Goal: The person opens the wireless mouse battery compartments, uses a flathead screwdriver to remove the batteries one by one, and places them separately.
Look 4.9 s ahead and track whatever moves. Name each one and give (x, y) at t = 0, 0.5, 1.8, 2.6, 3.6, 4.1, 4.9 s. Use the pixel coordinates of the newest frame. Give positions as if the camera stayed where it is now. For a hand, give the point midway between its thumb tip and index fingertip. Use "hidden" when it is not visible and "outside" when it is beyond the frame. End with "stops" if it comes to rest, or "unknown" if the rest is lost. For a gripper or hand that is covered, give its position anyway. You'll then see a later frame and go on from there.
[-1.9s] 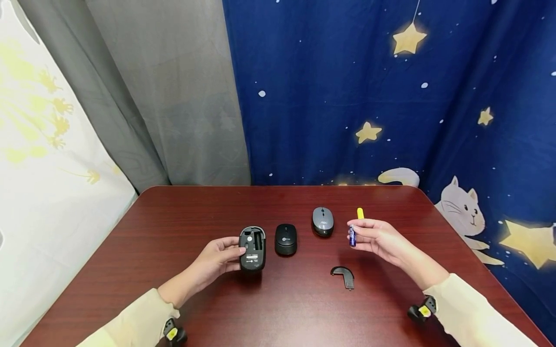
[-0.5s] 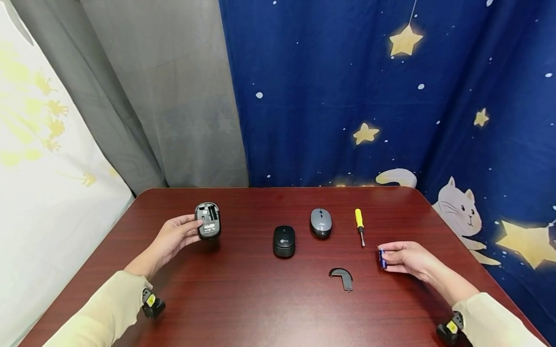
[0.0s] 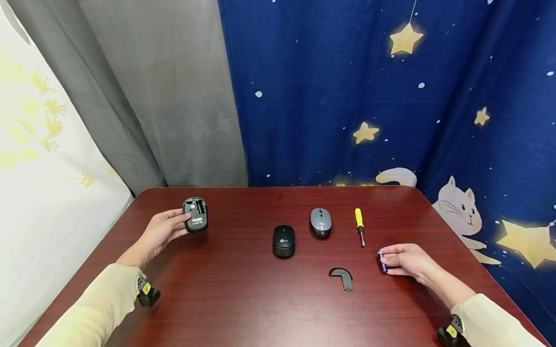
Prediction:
black wireless mouse: (195, 214) (191, 214) (190, 222) (187, 224) stops
blue AA battery: (382, 262) (384, 263) (388, 265) (387, 267) (365, 269) stops
left hand: (185, 213) (178, 212) (177, 218) (173, 221) (170, 221) (167, 220) (165, 203)

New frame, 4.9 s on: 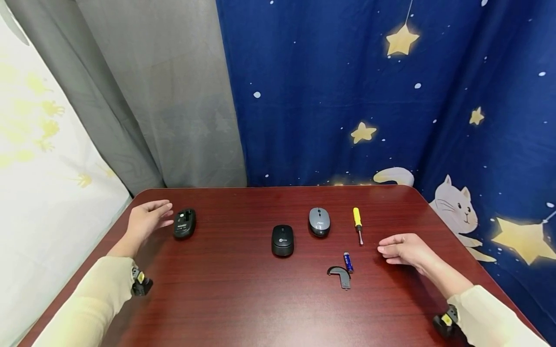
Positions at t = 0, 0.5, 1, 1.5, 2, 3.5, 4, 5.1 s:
left hand: (164, 203) (189, 200) (235, 220) (254, 237) (263, 246) (271, 244) (272, 240) (270, 234)
right hand: (376, 250) (360, 231) (329, 230) (299, 241) (287, 249) (286, 244) (286, 241) (286, 234)

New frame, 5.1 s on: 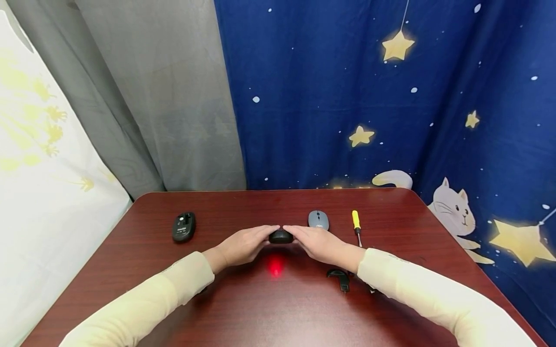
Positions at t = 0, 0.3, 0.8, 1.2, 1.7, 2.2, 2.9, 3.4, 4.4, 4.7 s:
black wireless mouse: (281, 236) (278, 235) (278, 237) (280, 241) (281, 250) (280, 255) stops
black curved battery cover: hidden hidden (283, 228) (285, 229) (287, 238) stops
left hand: (269, 236) (268, 231) (268, 229) (268, 232) (271, 243) (273, 248) (271, 248) (272, 250) stops

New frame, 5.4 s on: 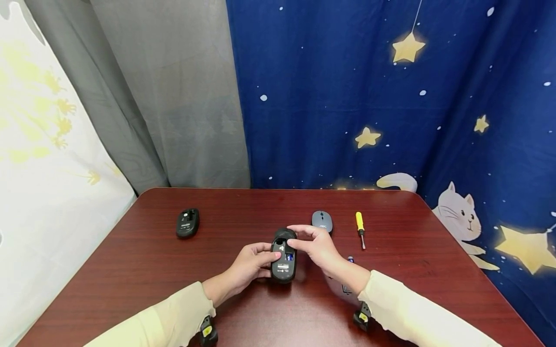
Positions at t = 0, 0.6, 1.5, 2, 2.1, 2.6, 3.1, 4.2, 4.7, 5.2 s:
black wireless mouse: (283, 258) (278, 257) (271, 250) stops
black curved battery cover: (288, 236) (295, 225) (303, 254) (300, 267) stops
blue and yellow AA battery: (289, 255) (285, 249) (277, 241) stops
left hand: (275, 254) (271, 251) (262, 245) stops
right hand: (282, 236) (292, 224) (301, 252) (296, 265) (296, 267) (296, 267) (296, 268) (297, 263) (307, 245) (328, 225)

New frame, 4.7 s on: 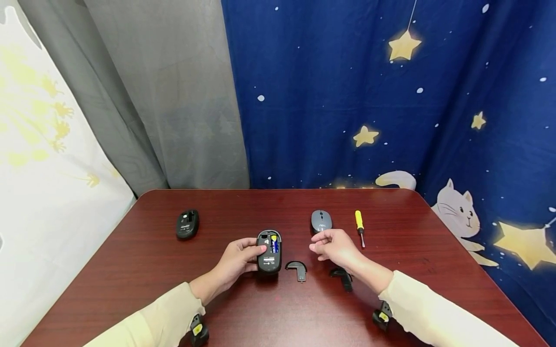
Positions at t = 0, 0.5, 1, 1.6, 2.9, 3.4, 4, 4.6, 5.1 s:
yellow-handled screwdriver: (360, 227) (360, 227) (360, 227) (360, 227) (363, 228) (364, 229) (368, 228) (364, 217) (358, 215)
right hand: (306, 245) (327, 224) (348, 210) (356, 212) (353, 217) (354, 216) (357, 211) (356, 200) (348, 195)

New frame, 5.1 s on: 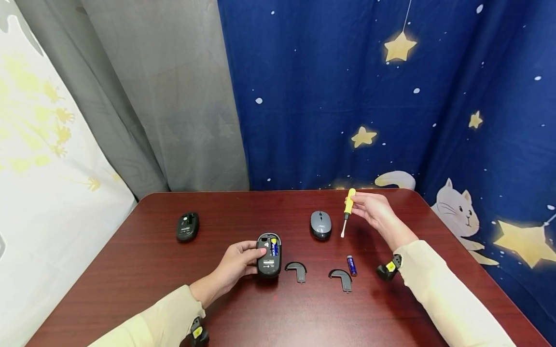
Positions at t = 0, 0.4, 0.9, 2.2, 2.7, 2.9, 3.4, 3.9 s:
black wireless mouse: (268, 255) (269, 255) (270, 257) (275, 260) (276, 261) (275, 263) (276, 264) (277, 269)
yellow-handled screwdriver: (347, 211) (332, 213) (313, 217) (291, 216) (286, 224) (286, 227) (287, 225) (292, 220)
blue and yellow AA battery: (274, 247) (274, 247) (277, 249) (281, 253) (281, 253) (281, 256) (282, 257) (284, 261)
left hand: (260, 250) (260, 250) (262, 252) (267, 254) (267, 255) (267, 257) (268, 258) (269, 261)
right hand: (347, 196) (331, 196) (313, 197) (291, 200) (283, 213) (281, 216) (284, 214) (290, 203)

